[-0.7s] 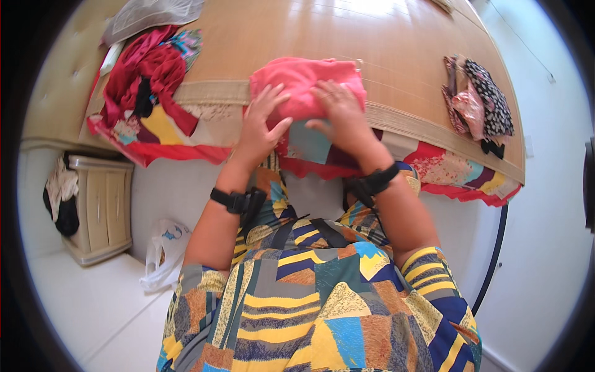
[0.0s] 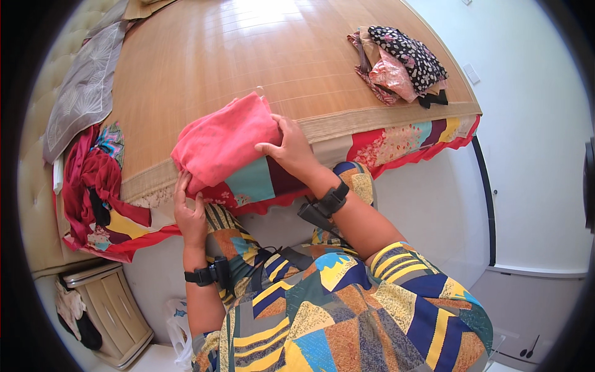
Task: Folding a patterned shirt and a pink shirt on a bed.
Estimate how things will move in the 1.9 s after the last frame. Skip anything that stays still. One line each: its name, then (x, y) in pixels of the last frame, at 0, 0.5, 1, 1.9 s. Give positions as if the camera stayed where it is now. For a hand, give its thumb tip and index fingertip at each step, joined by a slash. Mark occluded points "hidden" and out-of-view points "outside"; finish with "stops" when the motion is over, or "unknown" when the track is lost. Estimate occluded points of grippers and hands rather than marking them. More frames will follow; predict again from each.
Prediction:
folded pink shirt: (226, 141) (218, 148) (263, 94) (397, 61)
left hand: (201, 193)/(189, 173) (193, 195)/(183, 178) (188, 192)/(179, 174) (180, 200)/(170, 182)
right hand: (258, 146)/(274, 114) (251, 166)/(251, 144) (264, 45)/(278, 25) (417, 78)/(436, 83)

